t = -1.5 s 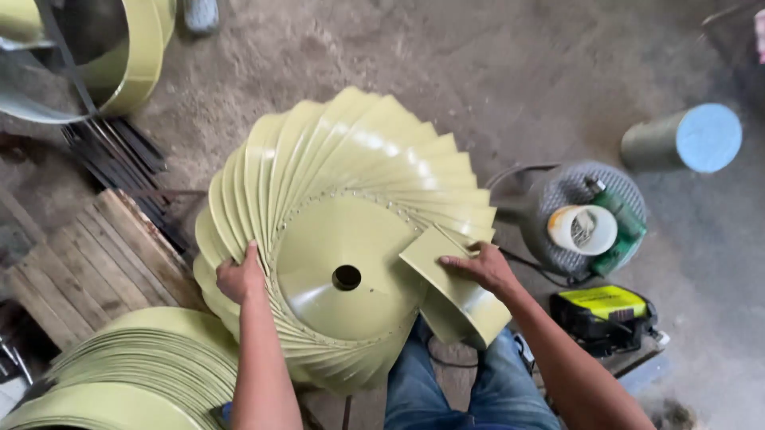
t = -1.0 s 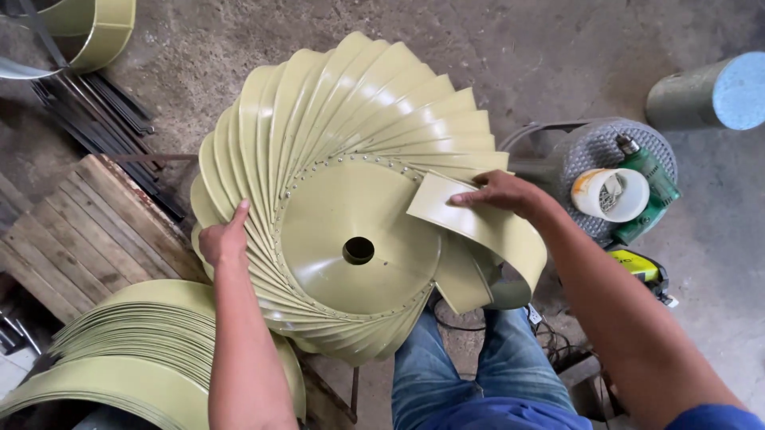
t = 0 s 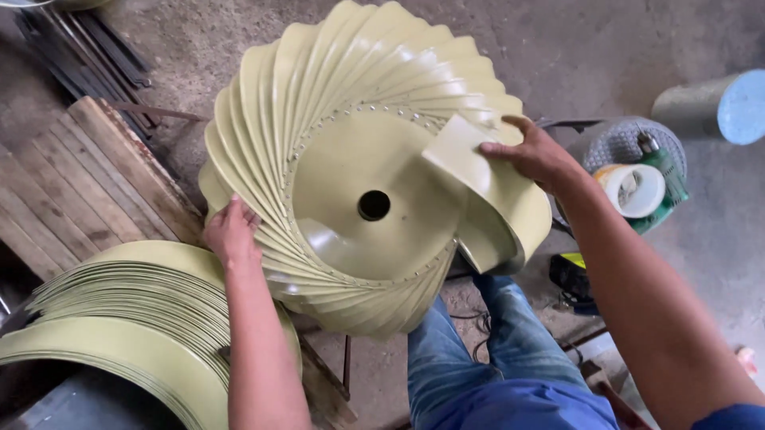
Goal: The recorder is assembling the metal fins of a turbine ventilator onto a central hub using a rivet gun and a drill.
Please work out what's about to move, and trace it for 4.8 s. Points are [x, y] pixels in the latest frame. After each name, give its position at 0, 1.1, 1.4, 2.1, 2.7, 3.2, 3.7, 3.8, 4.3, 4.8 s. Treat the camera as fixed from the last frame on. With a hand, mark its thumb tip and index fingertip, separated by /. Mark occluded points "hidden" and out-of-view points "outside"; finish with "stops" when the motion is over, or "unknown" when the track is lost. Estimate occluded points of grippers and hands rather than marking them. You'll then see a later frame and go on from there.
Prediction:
pale green turbine ventilator: [368, 179] [363, 214] stops
curved pale green metal fin: [496, 185] [526, 282] [506, 272] [472, 267] [466, 261] [465, 258] [467, 252] [466, 253] [462, 259] [462, 258]
left hand: [235, 200]/[244, 202] [424, 290]/[436, 277] [418, 276]/[434, 263] [415, 281]/[434, 266] [416, 280]/[434, 267] [416, 277]/[430, 265] stops
right hand: [479, 151]/[496, 127] [536, 273]/[558, 235] [513, 266]/[531, 230] [472, 247]/[482, 211] [460, 237]/[466, 200] [454, 220]/[473, 196] [467, 195]/[482, 202] [461, 222]/[476, 200] [454, 235]/[460, 198] [454, 232]/[456, 194]

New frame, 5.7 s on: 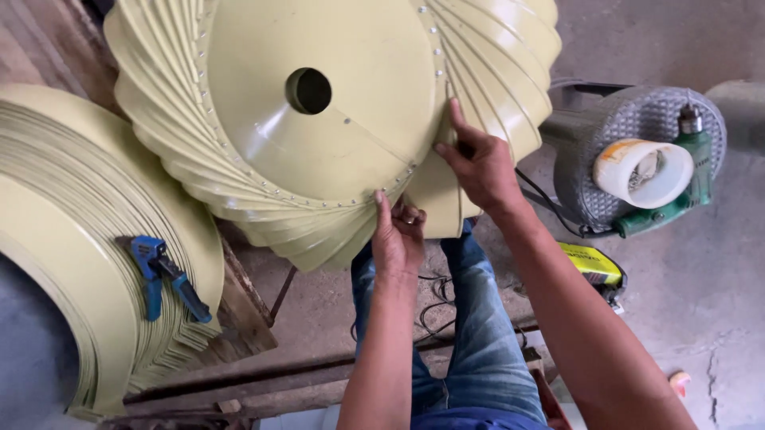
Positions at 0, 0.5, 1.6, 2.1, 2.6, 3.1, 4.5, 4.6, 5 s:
right hand: [438, 150]/[452, 99] [442, 188]/[477, 132] [452, 176]/[460, 125] [453, 179]/[464, 133] [476, 191]/[503, 162] [473, 189]/[485, 164] [465, 205]/[463, 201] stops

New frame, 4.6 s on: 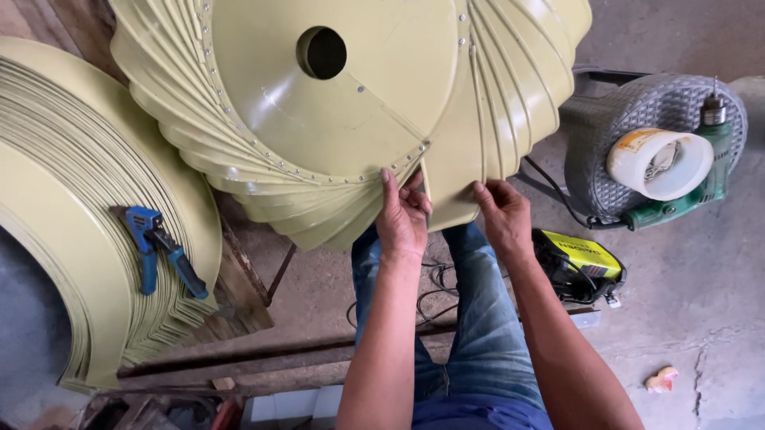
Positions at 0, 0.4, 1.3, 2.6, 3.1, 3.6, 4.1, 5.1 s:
left hand: [382, 174]/[406, 166] [384, 176]/[407, 166] [389, 169]/[404, 160] [396, 170]/[407, 154] [396, 169]/[404, 154] [403, 170]/[400, 151] [401, 170]/[397, 150] [404, 166]/[390, 146]
right hand: [477, 187]/[476, 183] [475, 188]/[476, 186] [475, 115]/[498, 87] [425, 173]/[485, 104] [425, 175]/[483, 108] [425, 173]/[484, 104] [475, 148]/[480, 106] [462, 174]/[439, 131]

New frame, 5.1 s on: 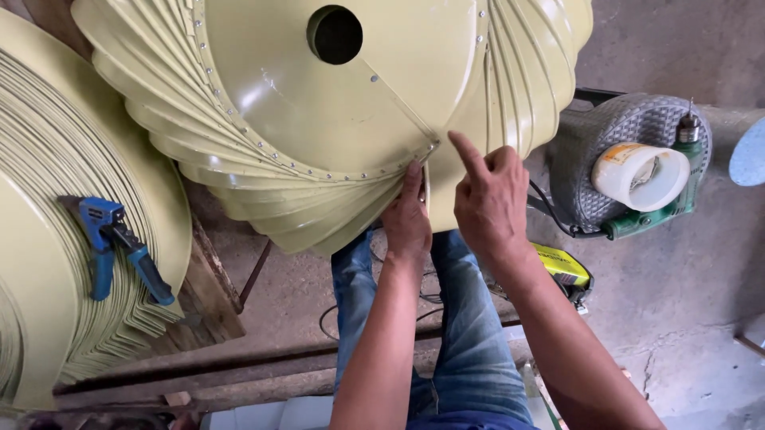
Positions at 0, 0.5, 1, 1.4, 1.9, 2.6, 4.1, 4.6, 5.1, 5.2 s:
curved pale green metal fin: [452, 167] [449, 165] [448, 162] [450, 155] [458, 147] [450, 166] [463, 164] stops
left hand: [414, 167]/[397, 146] [413, 165]/[396, 146] [412, 165]/[401, 147] [411, 162]/[400, 147] [408, 163]/[414, 156] [406, 169]/[398, 151] unknown
right hand: [475, 179]/[458, 132] [465, 188]/[452, 138] [455, 190]/[443, 142] [454, 191]/[449, 147] [434, 206]/[425, 156] [481, 214]/[494, 186] [474, 354]/[464, 336] [468, 346]/[460, 323] [466, 322]/[473, 306] [462, 322]/[472, 307]

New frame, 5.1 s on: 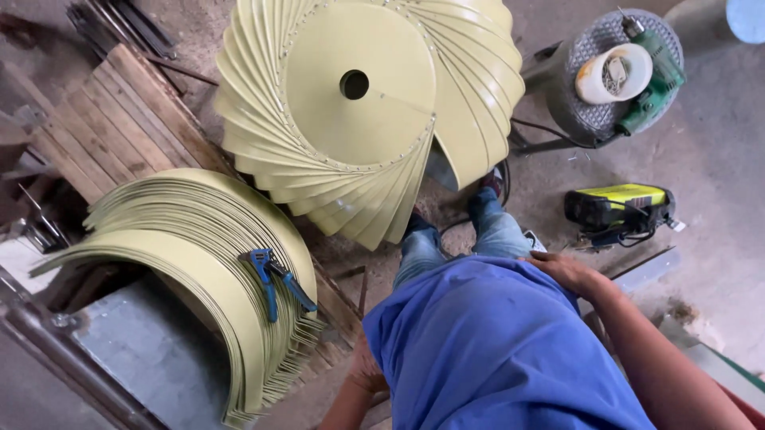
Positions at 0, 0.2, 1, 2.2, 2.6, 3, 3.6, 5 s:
pale green turbine ventilator: [365, 96] [365, 96] [381, 86] [353, 109] stops
curved pale green metal fin: [458, 141] [458, 141] [458, 141] [445, 226] [445, 213] [461, 190] [457, 182] [454, 180]
left hand: outside/[469, 398] [421, 369]/[424, 333] [434, 169]/[427, 175] [461, 223]/[457, 224] [423, 185]/[407, 172] [456, 157]/[414, 139] [452, 157]/[421, 140] [446, 154]/[422, 137]
right hand: [524, 259]/[532, 253] [521, 262]/[532, 256] [505, 278]/[524, 274] [476, 250]/[472, 244] [484, 186]/[473, 180] [464, 120]/[434, 86] [474, 112]/[459, 79] [464, 128]/[440, 97]

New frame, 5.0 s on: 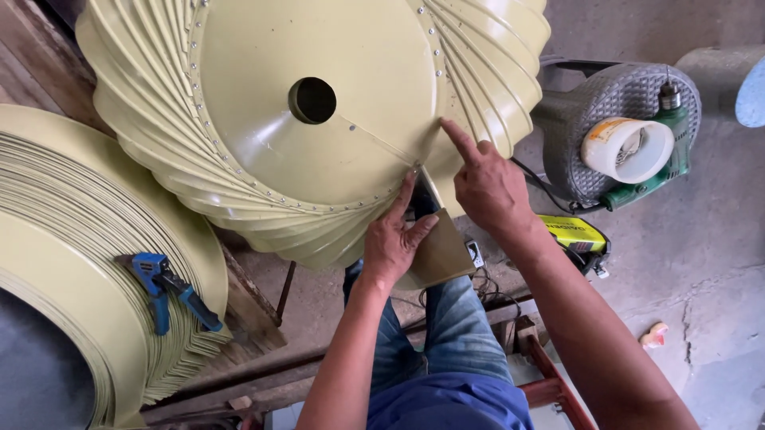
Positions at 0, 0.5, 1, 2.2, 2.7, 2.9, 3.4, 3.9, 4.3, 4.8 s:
curved pale green metal fin: [439, 248] [438, 255] [435, 257] [396, 309] [380, 328] [371, 331] [374, 329] [373, 330] [371, 333] [370, 336]
left hand: [438, 220]/[410, 168] [435, 220]/[407, 171] [432, 220]/[404, 168] [401, 276]/[364, 228] [367, 296]/[353, 261] [348, 304]/[342, 269] [353, 303]/[346, 272] stops
right hand: [469, 171]/[449, 118] [466, 179]/[444, 118] [463, 178]/[440, 119] [429, 235]/[423, 183] [476, 179]/[474, 120] [478, 166]/[472, 106] [475, 140]/[464, 83] [471, 147]/[457, 93] [463, 169]/[450, 114] [461, 181]/[451, 128]

